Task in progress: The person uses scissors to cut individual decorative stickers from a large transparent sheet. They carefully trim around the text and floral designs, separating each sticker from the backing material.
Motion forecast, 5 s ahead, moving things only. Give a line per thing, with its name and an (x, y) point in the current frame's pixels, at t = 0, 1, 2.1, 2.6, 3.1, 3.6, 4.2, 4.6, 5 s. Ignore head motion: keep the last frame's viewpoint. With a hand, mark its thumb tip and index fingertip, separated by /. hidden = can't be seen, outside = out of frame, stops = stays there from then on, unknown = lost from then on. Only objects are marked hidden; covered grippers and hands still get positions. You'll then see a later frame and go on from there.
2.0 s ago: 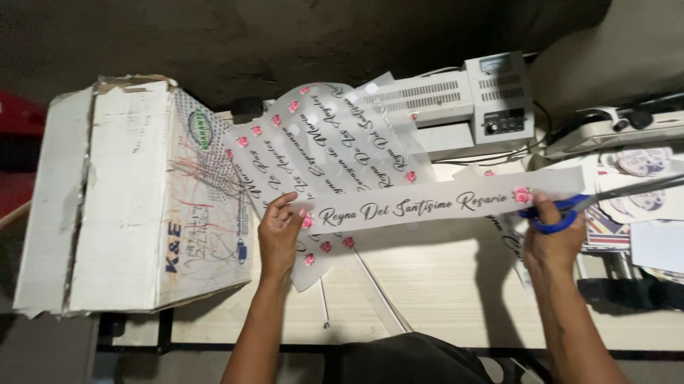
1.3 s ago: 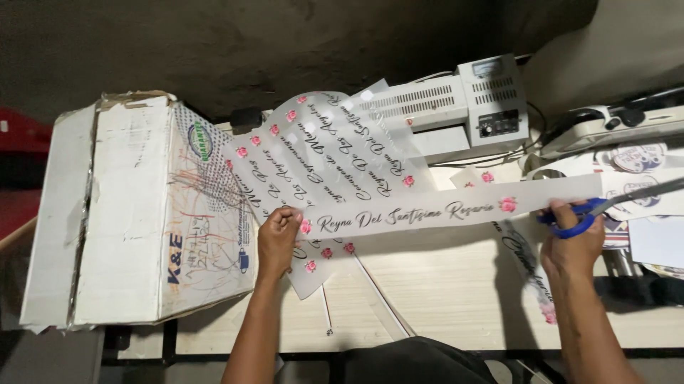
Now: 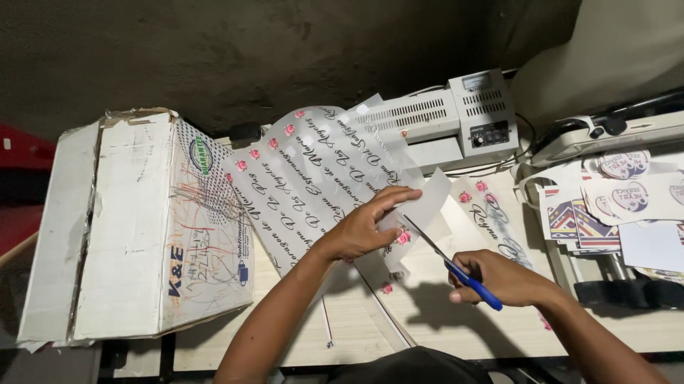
blue-handled scissors: (447, 262) (472, 255) (529, 200) (602, 204) (616, 306) (618, 344) (558, 300) (446, 200) (412, 175)
large translucent sticker sheet: (315, 179) (315, 179) (315, 179) (315, 179) (315, 179) (315, 179) (324, 188) (316, 202) (315, 184)
Reyna Del Santisimo Rosario sticker strip: (393, 256) (395, 265) (443, 258) (437, 238) (479, 241) (505, 256) (503, 237) (509, 248) (509, 248)
left hand: (392, 235)/(419, 192) (399, 246)/(421, 202) (436, 286)/(437, 245) (343, 248)/(344, 240) (417, 178)/(415, 169) (474, 190)/(490, 173) (330, 284)/(330, 274) (288, 292)/(282, 286) (289, 286)/(270, 276)
right hand: (450, 302)/(461, 287) (467, 287)/(462, 270) (494, 229)/(502, 219) (556, 219)/(570, 210) (576, 313)/(592, 316) (576, 344)/(592, 351) (527, 304)/(550, 307) (431, 224)/(449, 216) (403, 196)/(423, 183)

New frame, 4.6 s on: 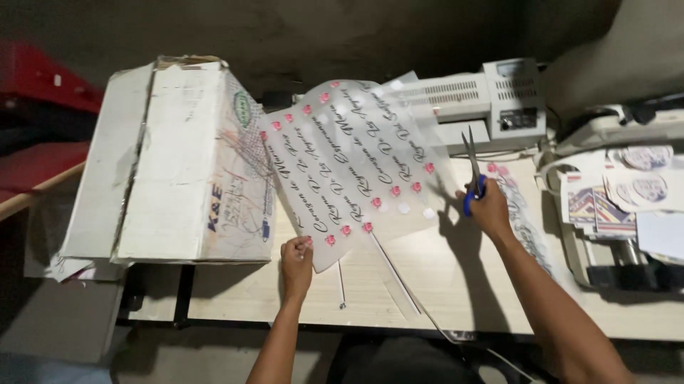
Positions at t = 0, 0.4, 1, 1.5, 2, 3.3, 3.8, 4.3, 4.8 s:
blue-handled scissors: (476, 173) (443, 147) (443, 151) (423, 134) (418, 130) hidden hidden (628, 23) (417, 249)
large translucent sticker sheet: (344, 165) (344, 148) (347, 157) (346, 160) (349, 161) (442, 112) (467, 115) (474, 129) (458, 121)
left hand: (311, 246)/(305, 240) (310, 242)/(292, 232) (316, 220)/(297, 214) (315, 223)/(298, 218) (316, 222)/(298, 217) (316, 216)/(332, 205) (294, 191)/(284, 184) (327, 192)/(319, 186) (333, 220)/(331, 217)
right hand: (458, 194)/(476, 189) (432, 167)/(453, 156) (432, 174)/(451, 161) (409, 153)/(432, 139) (405, 144)/(411, 143) outside unknown

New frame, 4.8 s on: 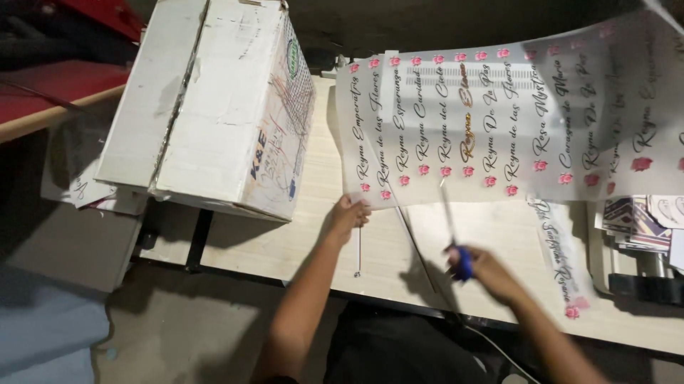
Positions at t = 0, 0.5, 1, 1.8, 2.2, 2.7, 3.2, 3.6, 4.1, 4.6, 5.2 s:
blue-handled scissors: (454, 243) (382, 239) (381, 229) (377, 219) (378, 209) (377, 195) (372, 182) (371, 174) (367, 148) (360, 121) (358, 113)
large translucent sticker sheet: (513, 123) (491, 122) (477, 121) (467, 119) (467, 117) (464, 117) (453, 116) (452, 115) (450, 117) stops
left hand: (363, 201)/(361, 198) (367, 202)/(366, 201) (364, 203)/(366, 200) (365, 206)/(362, 201) (367, 209)/(363, 202) (367, 215)/(363, 203) (363, 214)/(361, 204) (364, 216)/(361, 206) (365, 226)/(362, 213) (363, 231)/(359, 219) (360, 229)/(355, 216)
right hand: (454, 254)/(446, 255) (379, 245)/(375, 259) (378, 237)/(379, 248) (375, 230)/(375, 239) (376, 217)/(375, 229) (375, 203)/(379, 213) (368, 190)/(370, 202) (367, 182)/(373, 195) (363, 155)/(367, 166) (355, 128)/(360, 140) (354, 122)/(357, 131)

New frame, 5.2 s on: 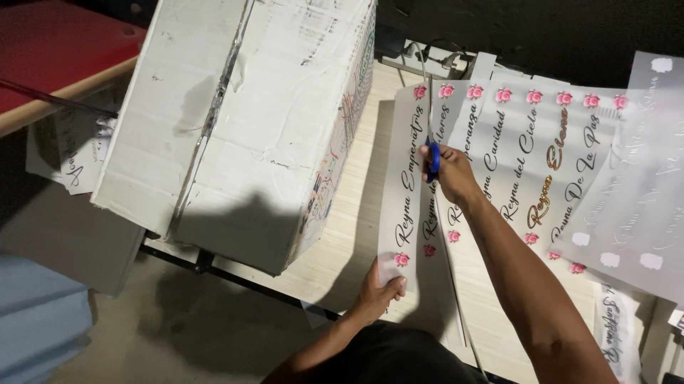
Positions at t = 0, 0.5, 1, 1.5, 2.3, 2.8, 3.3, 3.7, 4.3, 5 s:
blue-handled scissors: (431, 137) (476, 186) (490, 251) (478, 257) (436, 289) (437, 288) (437, 275) (434, 270) (434, 261) (436, 236)
large translucent sticker sheet: (554, 173) (571, 181) (584, 184) (585, 188) (590, 190) (588, 189) (583, 189) (576, 192) (574, 191) (570, 196)
Reyna Emperatriz sticker strip: (409, 176) (392, 166) stops
left hand: (403, 279)/(398, 257) (387, 252)/(363, 225) (434, 253)/(417, 230) (438, 253)/(431, 240) (425, 238)/(419, 220) (423, 239)/(418, 221) (423, 245)/(412, 223) (422, 248)/(413, 226) (420, 253)/(411, 231) (418, 266)/(414, 242)
right hand: (422, 148)/(423, 159) (468, 197)/(460, 206) (472, 269)/(469, 265) (469, 275)/(464, 273) (437, 300)/(427, 306) (432, 298)/(429, 307) (434, 286)/(426, 293) (430, 284)/(426, 293) (429, 269)/(424, 278) (432, 244)/(427, 254)

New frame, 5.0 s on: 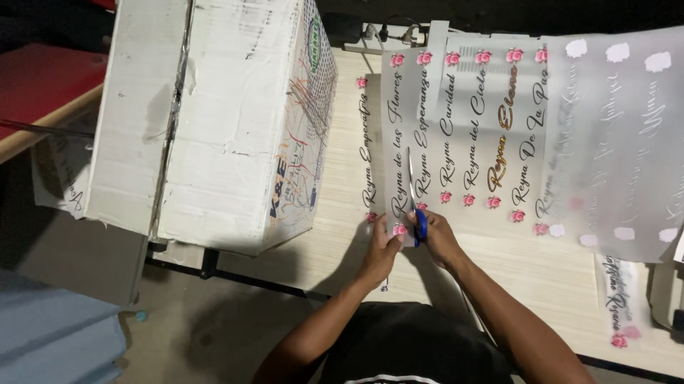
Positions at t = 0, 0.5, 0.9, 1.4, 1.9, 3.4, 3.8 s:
blue-handled scissors: (415, 205) (413, 191) (409, 189) (409, 161) (408, 119) (470, 187) (505, 217)
large translucent sticker sheet: (529, 139) (528, 141) (527, 141) (528, 139) (526, 148) (517, 179) (511, 192)
Reyna de las Flores sticker strip: hidden (397, 152) (394, 153) (395, 157) (396, 164) (354, 154) (353, 156)
left hand: (402, 236)/(396, 215) (401, 240)/(395, 220) (399, 243)/(392, 222) (400, 250)/(394, 229) (398, 257)/(392, 235) (372, 230)/(349, 206) (417, 207)/(407, 195)
right hand: (411, 213)/(410, 224) (409, 198)/(411, 211) (406, 196)/(410, 211) (406, 169)/(414, 186) (401, 125)/(403, 139) (455, 202)/(453, 202) (484, 241)/(489, 232)

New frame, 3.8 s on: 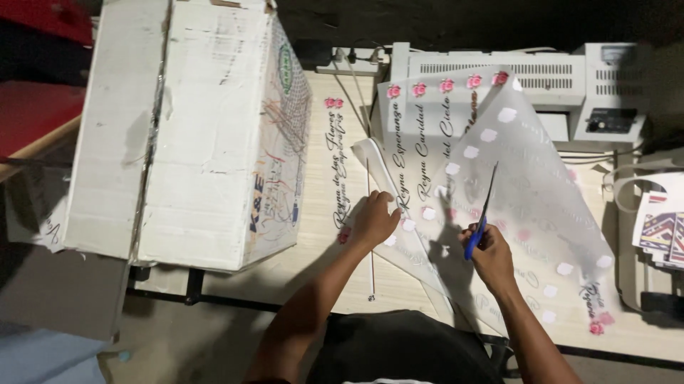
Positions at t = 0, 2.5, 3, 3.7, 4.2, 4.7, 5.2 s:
blue-handled scissors: (483, 217) hidden hidden (514, 208) (445, 301) (421, 313) (408, 293)
large translucent sticker sheet: (486, 192) (565, 140) (541, 137) (547, 146) (536, 154) (522, 156) (521, 156)
left hand: (400, 210)/(389, 200) (389, 130)/(376, 115) (374, 148)/(359, 134) (367, 205)/(363, 195) (376, 232)/(373, 217) (390, 244)/(381, 230) (388, 249)/(382, 236)

